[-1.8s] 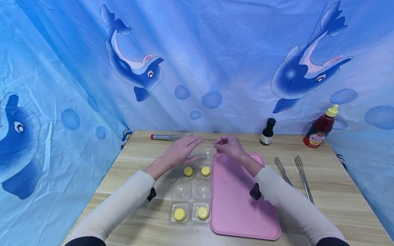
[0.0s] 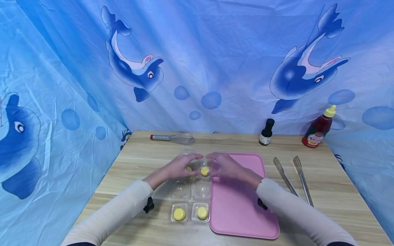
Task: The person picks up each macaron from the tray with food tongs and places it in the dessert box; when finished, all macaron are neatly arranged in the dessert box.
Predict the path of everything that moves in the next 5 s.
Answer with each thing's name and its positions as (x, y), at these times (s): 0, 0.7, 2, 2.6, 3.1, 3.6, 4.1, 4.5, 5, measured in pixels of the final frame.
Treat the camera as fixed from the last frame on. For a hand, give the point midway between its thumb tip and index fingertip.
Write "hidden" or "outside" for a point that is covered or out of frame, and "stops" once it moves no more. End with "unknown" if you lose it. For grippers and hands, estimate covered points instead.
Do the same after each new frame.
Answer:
clear plastic dessert box lid: (188, 154) (188, 154) (188, 154) (188, 154) (188, 154) (188, 154) (187, 154) (187, 152) (186, 146)
left hand: (197, 166) (198, 169) (197, 169) (197, 171) (193, 161) (177, 148) (175, 153) (176, 152) (176, 149)
right hand: (204, 167) (204, 170) (202, 171) (202, 173) (203, 164) (196, 151) (191, 153) (189, 151) (188, 146)

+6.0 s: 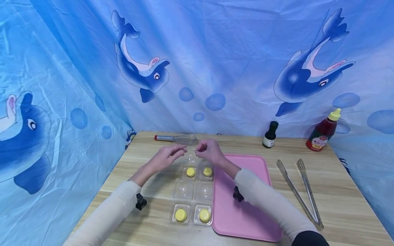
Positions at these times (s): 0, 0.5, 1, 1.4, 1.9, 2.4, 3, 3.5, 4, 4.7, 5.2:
clear plastic dessert box lid: (191, 152) (191, 157) (190, 161) (191, 166) (191, 169) stops
left hand: (182, 150) (180, 155) (181, 161) (181, 165) (182, 170) (182, 169) (182, 170) (186, 168) (193, 187) (193, 190) (193, 190)
right hand: (193, 154) (192, 158) (189, 161) (191, 166) (191, 170) (190, 171) (190, 172) (201, 165) (210, 186) (210, 193) (209, 193)

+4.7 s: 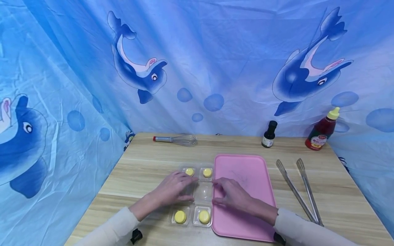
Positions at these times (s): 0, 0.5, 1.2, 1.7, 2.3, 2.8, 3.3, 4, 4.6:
clear plastic dessert box lid: (204, 193) (204, 192) (204, 183) (205, 178) (207, 182) (206, 186) (204, 191) (204, 202) (203, 214)
left hand: (192, 191) (193, 191) (195, 182) (197, 179) (198, 179) (198, 188) (197, 193) (197, 205) (197, 218)
right hand: (209, 194) (208, 194) (207, 184) (209, 179) (212, 186) (210, 191) (206, 193) (206, 204) (205, 217)

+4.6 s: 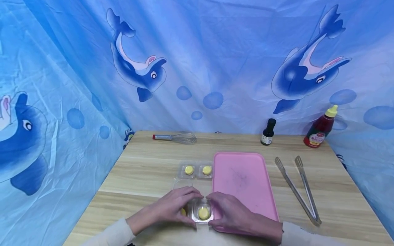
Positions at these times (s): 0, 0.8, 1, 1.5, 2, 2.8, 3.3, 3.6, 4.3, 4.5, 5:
left hand: (196, 215) (196, 216) (196, 217) (195, 215) (195, 215) (181, 186) (168, 186) (169, 188) (170, 188) (170, 188) (171, 182)
right hand: (204, 213) (203, 216) (203, 215) (202, 213) (202, 215) (197, 194) (188, 188) (187, 187) (184, 186) (183, 184) (186, 178)

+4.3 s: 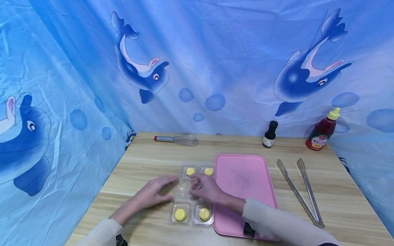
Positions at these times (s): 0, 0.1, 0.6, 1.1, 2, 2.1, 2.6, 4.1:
clear plastic dessert box lid: (183, 189) (184, 189) (185, 183) (187, 181) (182, 191) (181, 194) (181, 206) (181, 213)
left hand: (172, 190) (172, 189) (173, 184) (177, 179) (178, 192) (178, 195) (177, 209) (179, 215)
right hand: (186, 187) (185, 186) (188, 180) (192, 185) (184, 195) (182, 196) (182, 208) (182, 218)

